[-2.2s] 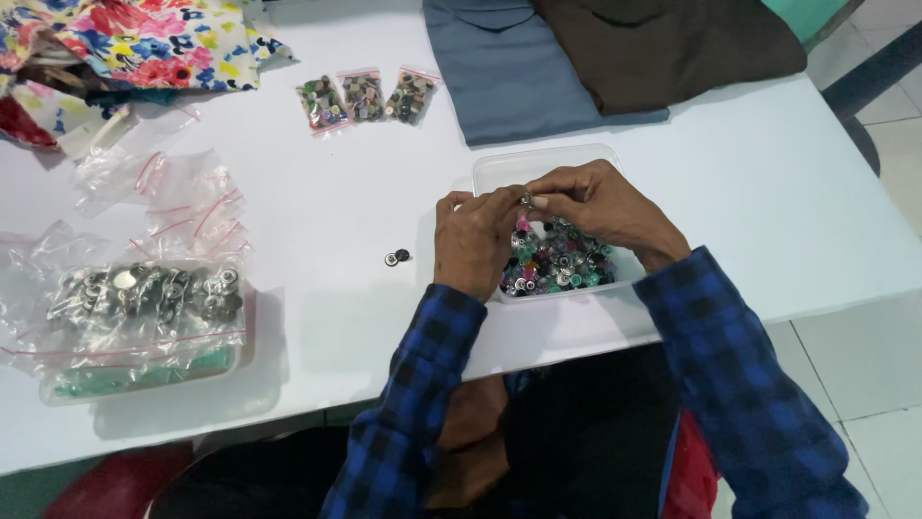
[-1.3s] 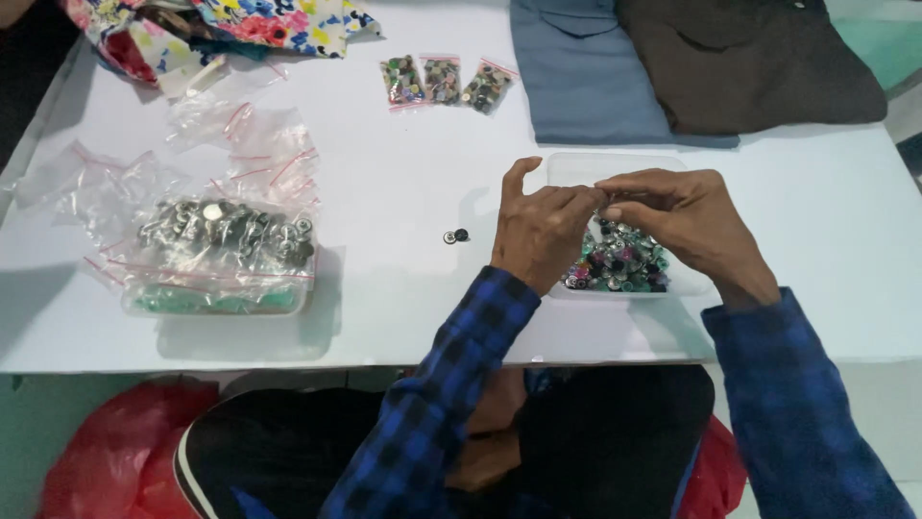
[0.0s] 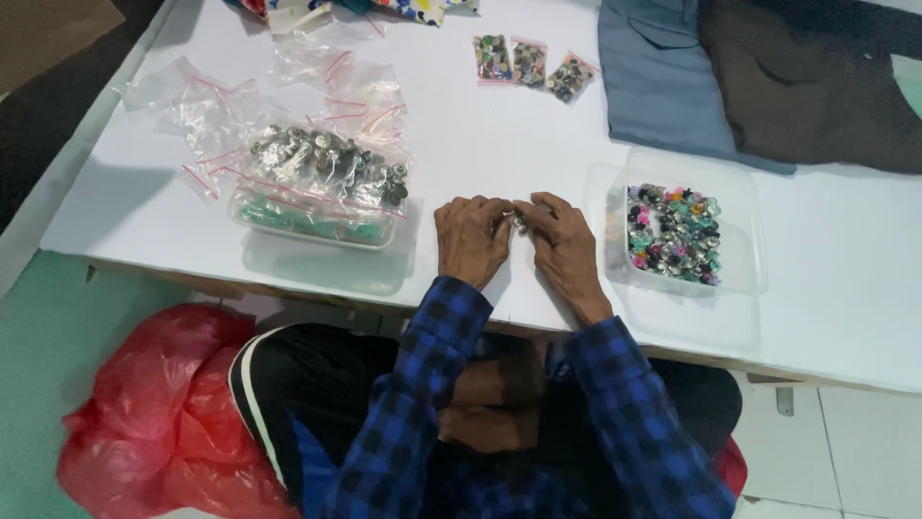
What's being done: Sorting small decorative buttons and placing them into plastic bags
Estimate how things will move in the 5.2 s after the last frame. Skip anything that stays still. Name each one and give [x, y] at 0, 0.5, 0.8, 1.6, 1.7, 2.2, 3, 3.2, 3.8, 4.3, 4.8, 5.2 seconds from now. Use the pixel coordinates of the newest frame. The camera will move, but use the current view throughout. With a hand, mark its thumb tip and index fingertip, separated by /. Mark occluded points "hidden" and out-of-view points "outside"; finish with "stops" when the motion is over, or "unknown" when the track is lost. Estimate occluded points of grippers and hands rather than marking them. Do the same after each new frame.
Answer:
dark round button: hidden hidden hidden hidden [529, 219] [547, 209] [540, 210] [542, 210] hidden hidden hidden hidden
left hand: [508, 221]/[512, 214] [518, 245]/[517, 211] [510, 235]/[517, 210] [511, 230]/[518, 212] [513, 232]/[519, 215] [513, 233]/[513, 208] [518, 232]/[519, 204] [519, 231]/[514, 204] [663, 211]/[675, 197] [655, 205]/[665, 192] [671, 207]/[675, 197] [664, 213]/[670, 207]
right hand: [535, 223]/[515, 204] [530, 223]/[527, 207] [528, 225]/[526, 213] [526, 219]/[532, 196] [531, 214]/[529, 197] [552, 209]/[541, 197] [547, 210]/[541, 198] [557, 212]/[548, 198] [726, 197]/[713, 189] [691, 199]/[679, 199] [703, 197]/[694, 200] [703, 207]/[688, 207]

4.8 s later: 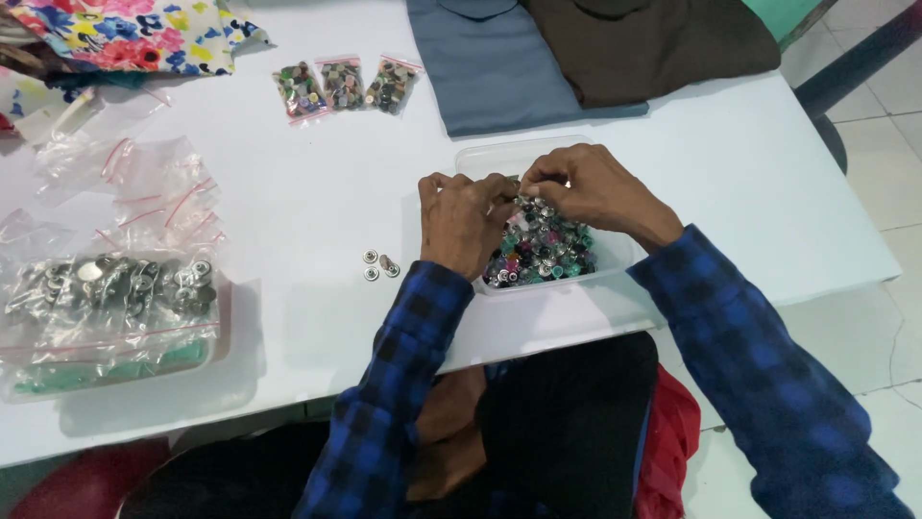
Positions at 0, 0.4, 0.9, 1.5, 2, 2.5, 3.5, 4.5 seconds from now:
dark metal button: hidden hidden [526, 205] [523, 207] [524, 210] [524, 203] [361, 276] [371, 275]
left hand: [512, 204]/[512, 193] [508, 212]/[510, 205] [517, 213]/[514, 203] [521, 217]/[516, 182] [519, 210]/[508, 193] [519, 213]/[511, 204] [360, 293]/[347, 294] [367, 283]/[350, 273]
right hand: [530, 190]/[526, 193] [546, 192]/[536, 193] [543, 205]/[524, 195] [528, 209]/[526, 194] [528, 213]/[524, 192] [529, 208]/[525, 189] [367, 287]/[358, 282] [378, 278]/[386, 249]

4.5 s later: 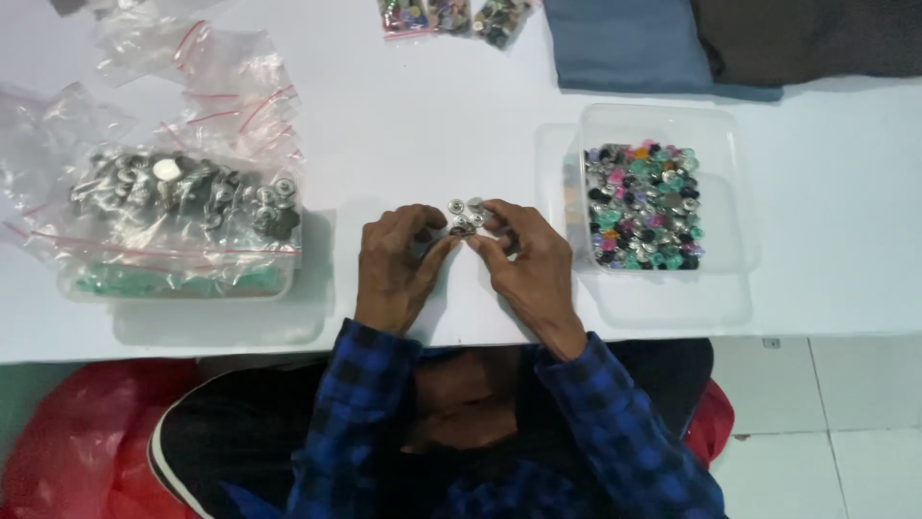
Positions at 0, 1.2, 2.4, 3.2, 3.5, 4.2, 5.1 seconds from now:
left hand: [458, 240]/[443, 226] [636, 197]/[642, 175] [640, 197]/[652, 187] [640, 184]/[648, 178] [641, 183]/[650, 178] [646, 179]/[652, 171] [640, 184]/[644, 177]
right hand: [472, 236]/[487, 205] [665, 180]/[663, 177] [705, 207]/[685, 192] [659, 168]/[648, 167] [698, 180]/[682, 181] [696, 167]/[655, 170] [685, 177]/[673, 171]

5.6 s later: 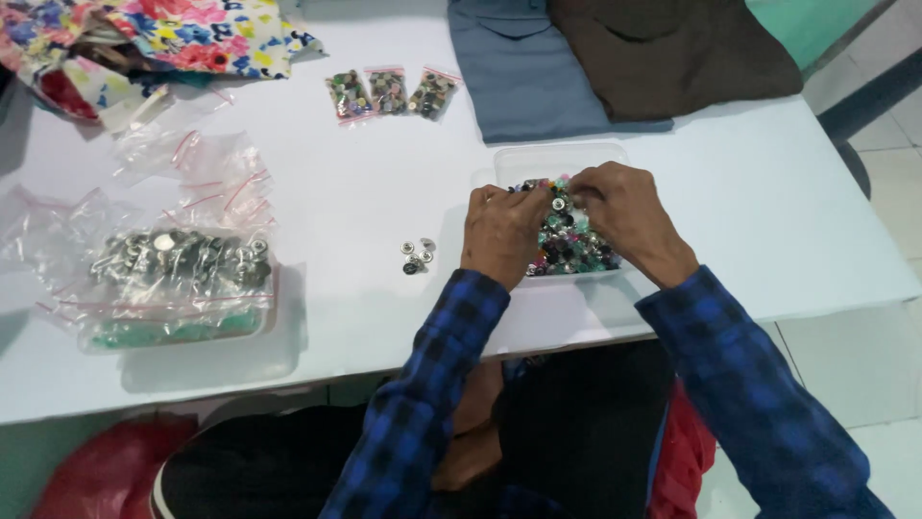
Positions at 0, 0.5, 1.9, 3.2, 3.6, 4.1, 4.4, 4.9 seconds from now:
small clear zip bag with red seal: hidden hidden hidden [255, 192] [262, 124] [356, 224] [407, 229] [413, 235]
left hand: [545, 206]/[546, 206] [435, 247]/[426, 244] [396, 279]/[385, 260] [314, 279]/[296, 247] [342, 261]/[312, 245] [355, 242]/[327, 223] [392, 256]/[359, 231] [409, 250]/[407, 254]
right hand: [581, 191]/[568, 185] [466, 262]/[454, 263] [403, 284]/[408, 242] [273, 179]/[256, 174] [274, 137]/[277, 129] [388, 219]/[386, 212] [453, 221]/[444, 216] [422, 264]/[418, 266]

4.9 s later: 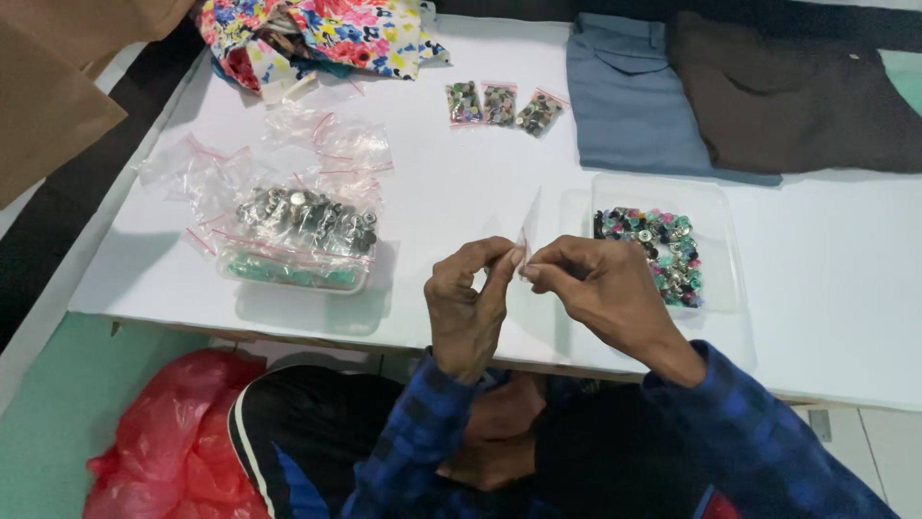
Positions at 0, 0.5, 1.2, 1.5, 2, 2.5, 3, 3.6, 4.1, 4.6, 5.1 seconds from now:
small clear zip bag with red seal: [527, 238] [473, 259] [479, 307] [472, 316] [472, 320] [439, 307] [431, 290] [440, 290] [463, 283] [445, 281] [448, 277]
left hand: [523, 250]/[520, 253] [468, 278]/[459, 273] [462, 335]/[483, 310] [460, 336]/[457, 331] [445, 331]/[449, 329] [430, 293]/[415, 294] [419, 289]/[414, 280] [430, 283]/[425, 272] [457, 284]/[456, 252] [437, 280]/[435, 252] [438, 275]/[437, 247]
right hand: [527, 265]/[524, 267] [514, 281]/[477, 272] [520, 337]/[490, 323] [520, 343]/[492, 331] [500, 344]/[479, 335] [467, 312]/[456, 265] [512, 277]/[502, 259] [506, 272]/[501, 269] [480, 267]/[472, 265] [516, 260]/[506, 245] [515, 255]/[508, 252]

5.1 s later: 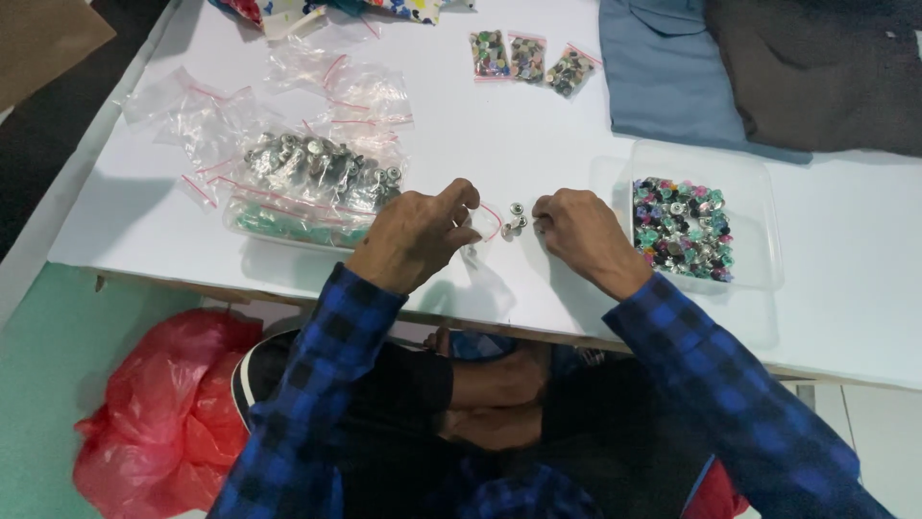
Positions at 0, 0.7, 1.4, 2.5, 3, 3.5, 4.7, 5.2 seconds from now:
right hand: [545, 219]/[536, 216] [530, 202]/[521, 191] [533, 218]/[524, 216] [519, 225]/[509, 220] [496, 206]/[487, 187] [546, 225]/[536, 226] [519, 195]/[514, 188] [487, 222]/[495, 166]

